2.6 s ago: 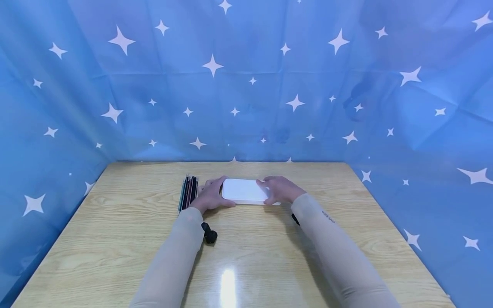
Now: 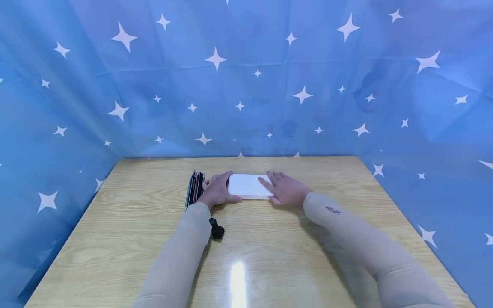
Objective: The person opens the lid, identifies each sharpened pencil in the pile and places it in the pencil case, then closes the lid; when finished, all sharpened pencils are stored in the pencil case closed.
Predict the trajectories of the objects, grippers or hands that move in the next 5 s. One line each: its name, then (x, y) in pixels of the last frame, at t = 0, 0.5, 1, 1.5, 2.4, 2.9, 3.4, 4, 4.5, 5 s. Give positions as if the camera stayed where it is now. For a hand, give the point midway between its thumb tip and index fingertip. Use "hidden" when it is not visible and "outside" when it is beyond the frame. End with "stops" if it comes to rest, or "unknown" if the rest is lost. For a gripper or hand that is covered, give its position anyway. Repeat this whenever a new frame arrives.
right hand: (269, 187) (271, 187) (271, 187) (272, 185) (280, 182) (283, 174) (285, 170) (289, 162) (287, 156) (285, 154)

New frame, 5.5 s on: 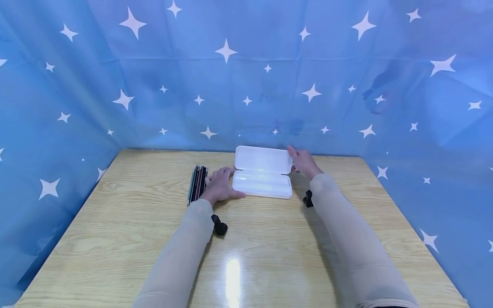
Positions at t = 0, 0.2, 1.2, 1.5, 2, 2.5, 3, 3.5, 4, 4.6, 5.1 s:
teal pencil: (191, 186) (191, 186) (191, 186) (191, 186) (191, 186) (191, 186) (191, 186) (191, 186) (191, 185) (184, 187) (181, 186)
left hand: (246, 182) (247, 181) (247, 181) (248, 181) (243, 180) (224, 165) (200, 170) (195, 178) (195, 180) (189, 183) (188, 181)
right hand: (293, 152) (295, 154) (287, 185) stops

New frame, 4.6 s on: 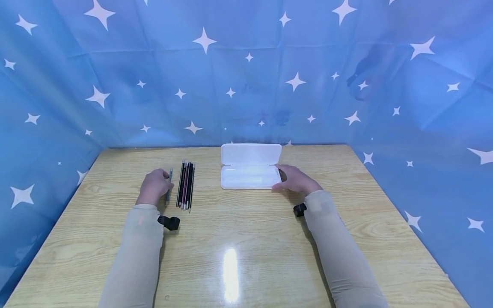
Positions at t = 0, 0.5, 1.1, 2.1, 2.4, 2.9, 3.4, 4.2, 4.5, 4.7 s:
teal pencil: (169, 186) (166, 184) (167, 182) (176, 172) (182, 167) (188, 165) (195, 163) (215, 161) (222, 155) (227, 153)
left hand: (175, 180) (173, 179) (172, 174) (183, 164) (188, 160) (194, 158) (201, 156) (221, 155) (228, 149) (233, 150)

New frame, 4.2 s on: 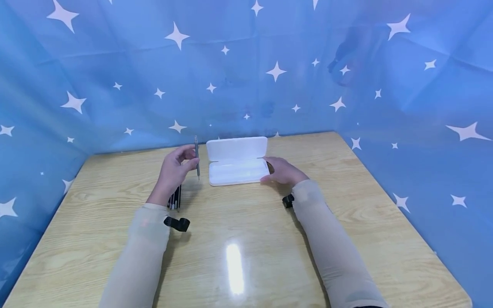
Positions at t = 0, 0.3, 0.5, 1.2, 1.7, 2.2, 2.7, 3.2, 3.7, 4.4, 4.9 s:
teal pencil: (197, 158) (204, 152) (209, 150) (217, 153) (221, 158) (231, 160) (236, 166) stops
left hand: (203, 153) (210, 146) (215, 146) (224, 151) (229, 154) (238, 162) (243, 168) (247, 168) (246, 167) (205, 162) (173, 165)

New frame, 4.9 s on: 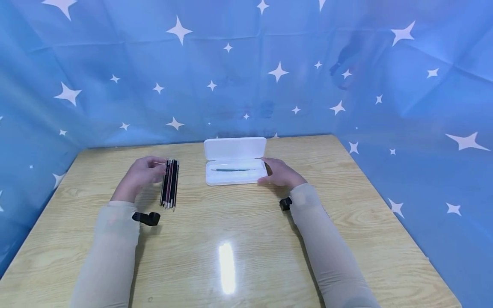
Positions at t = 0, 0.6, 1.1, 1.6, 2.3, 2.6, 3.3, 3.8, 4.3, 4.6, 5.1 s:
black pencil: (163, 183) (163, 183) (163, 182) (159, 182) (158, 182) (155, 182) (154, 183) stops
left hand: (171, 164) (166, 168) (168, 168) (166, 166) (167, 167) (166, 166) (172, 173) stops

